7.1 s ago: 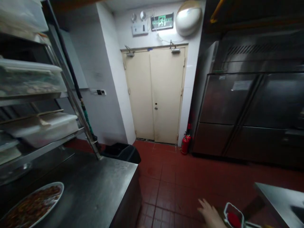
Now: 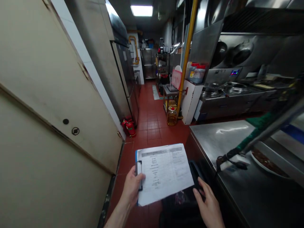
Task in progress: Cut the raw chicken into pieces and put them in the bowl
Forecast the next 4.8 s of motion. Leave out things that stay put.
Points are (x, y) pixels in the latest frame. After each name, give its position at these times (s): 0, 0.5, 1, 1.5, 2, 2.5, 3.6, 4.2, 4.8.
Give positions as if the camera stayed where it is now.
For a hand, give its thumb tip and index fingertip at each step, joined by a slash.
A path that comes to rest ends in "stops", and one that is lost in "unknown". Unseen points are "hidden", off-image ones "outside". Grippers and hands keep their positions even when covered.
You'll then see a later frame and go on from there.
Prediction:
blue clipboard with papers: (164, 173) (156, 135) (152, 114) (173, 102) (190, 94) (209, 89) (283, 89) outside (293, 92)
left hand: (146, 177)/(144, 166) (142, 131)/(141, 128) (144, 110)/(146, 109) (165, 99)/(169, 98) (184, 90)/(187, 90) (205, 85)/(207, 85) unknown
right hand: (195, 190)/(197, 179) (173, 139)/(177, 140) (165, 116)/(168, 119) (185, 104)/(187, 106) (200, 96)/(203, 99) (217, 92)/(220, 95) (286, 88)/(296, 94) (285, 82)/(291, 85) (271, 93)/(276, 98)

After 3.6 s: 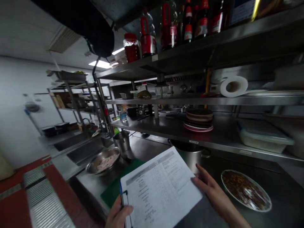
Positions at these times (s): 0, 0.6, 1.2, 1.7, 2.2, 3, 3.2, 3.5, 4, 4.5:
blue clipboard with papers: (159, 191) (192, 153) (202, 169) (195, 171) stops
right hand: (194, 180)/(192, 168) (228, 176)/(231, 167) (244, 199)/(244, 186) (230, 192)/(228, 181) (223, 190)/(222, 180) (224, 191)/(223, 182) (224, 191)/(224, 182) (224, 191)/(224, 182) (227, 190)/(226, 180) (228, 192)/(227, 181)

